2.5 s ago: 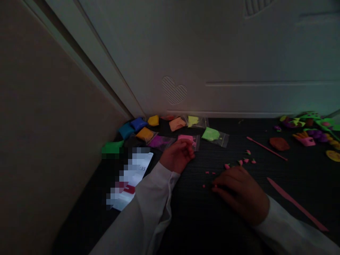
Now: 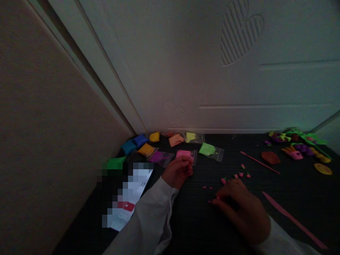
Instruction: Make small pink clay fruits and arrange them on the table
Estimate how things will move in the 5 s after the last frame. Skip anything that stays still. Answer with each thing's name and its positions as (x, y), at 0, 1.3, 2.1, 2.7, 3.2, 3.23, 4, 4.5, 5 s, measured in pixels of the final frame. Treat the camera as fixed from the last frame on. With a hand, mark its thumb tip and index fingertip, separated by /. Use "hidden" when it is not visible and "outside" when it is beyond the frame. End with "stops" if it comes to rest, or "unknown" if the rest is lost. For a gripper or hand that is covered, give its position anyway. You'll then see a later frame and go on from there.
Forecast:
tiny pink clay ball: (218, 198) (216, 192) (205, 202) (204, 199) stops
tiny pink clay piece: (205, 187) (205, 187) (205, 187) (205, 187) (208, 185) (209, 183) (233, 180) (230, 181) (245, 178)
right hand: (216, 200)/(218, 200) (221, 198)/(215, 194) (206, 205)/(204, 201) (211, 193)/(206, 187) (211, 185)/(208, 183) (213, 185)/(210, 183) (240, 183)/(240, 188) (233, 183)/(231, 177) (249, 182)/(247, 179)

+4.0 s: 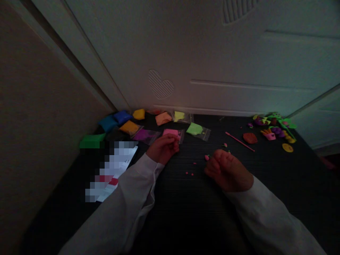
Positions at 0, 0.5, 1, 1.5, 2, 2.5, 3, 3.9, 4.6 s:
tiny pink clay piece: (214, 156) (212, 157) (225, 154) (227, 152) (228, 152) (227, 152) (226, 150) (223, 149) (212, 151)
right hand: (220, 158)/(219, 162) (214, 159)/(212, 154) (228, 157)/(226, 155) (233, 156)/(231, 156) (231, 158)/(230, 155) (231, 156)/(229, 152) (234, 151)/(234, 158) (224, 147)/(220, 159) (215, 154)/(211, 148)

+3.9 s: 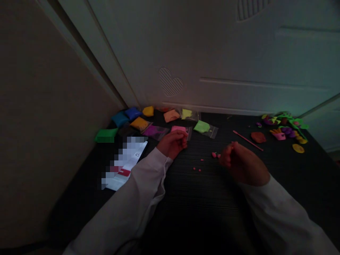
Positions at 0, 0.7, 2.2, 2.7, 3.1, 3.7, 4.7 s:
tiny pink clay piece: (232, 145) (221, 147) (229, 149) (243, 147) (242, 147) (238, 147) (246, 149)
right hand: (233, 143)/(229, 155) (224, 150)/(220, 144) (230, 151)/(230, 146) (246, 147)/(239, 150) (244, 149)/(237, 150) (242, 154)/(240, 151) (248, 146)/(244, 158)

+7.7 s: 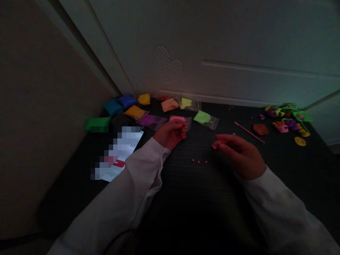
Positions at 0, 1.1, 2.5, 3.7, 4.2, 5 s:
tiny pink clay piece: (217, 143) (247, 143) (251, 144) (230, 148) (232, 148) (225, 150)
right hand: (220, 147)/(217, 140) (248, 140)/(245, 149) (248, 140)/(242, 148) (229, 150)/(225, 150) (229, 149)/(226, 150) (224, 153)/(221, 151)

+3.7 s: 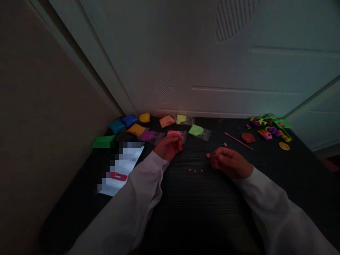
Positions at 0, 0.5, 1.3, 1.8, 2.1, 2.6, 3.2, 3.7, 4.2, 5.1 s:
tiny pink clay piece: (218, 155) (220, 156) (215, 158) (216, 159) (218, 155) (216, 159) (215, 159) (217, 155) (215, 157) (213, 162)
right hand: (219, 157)/(217, 158) (219, 156)/(217, 158) (215, 160)/(213, 159) (216, 160)/(214, 160) (218, 157)/(218, 164) (216, 160)/(214, 162) (215, 160)/(214, 162) (217, 156)/(218, 163) (213, 157)/(211, 163) (213, 164)/(213, 164)

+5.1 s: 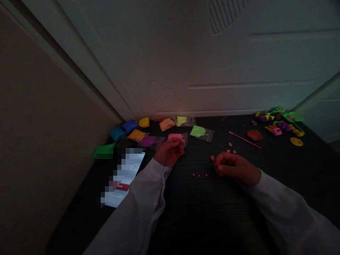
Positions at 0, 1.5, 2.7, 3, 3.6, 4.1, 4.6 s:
tiny pink clay piece: (218, 166) (223, 157) (218, 160) (216, 160) (218, 159) (224, 157) (219, 160)
right hand: (217, 169)/(218, 168) (222, 158)/(222, 169) (217, 161)/(216, 162) (217, 163)/(212, 160) (217, 160)/(214, 163) (224, 158)/(221, 163) (221, 162)/(216, 162)

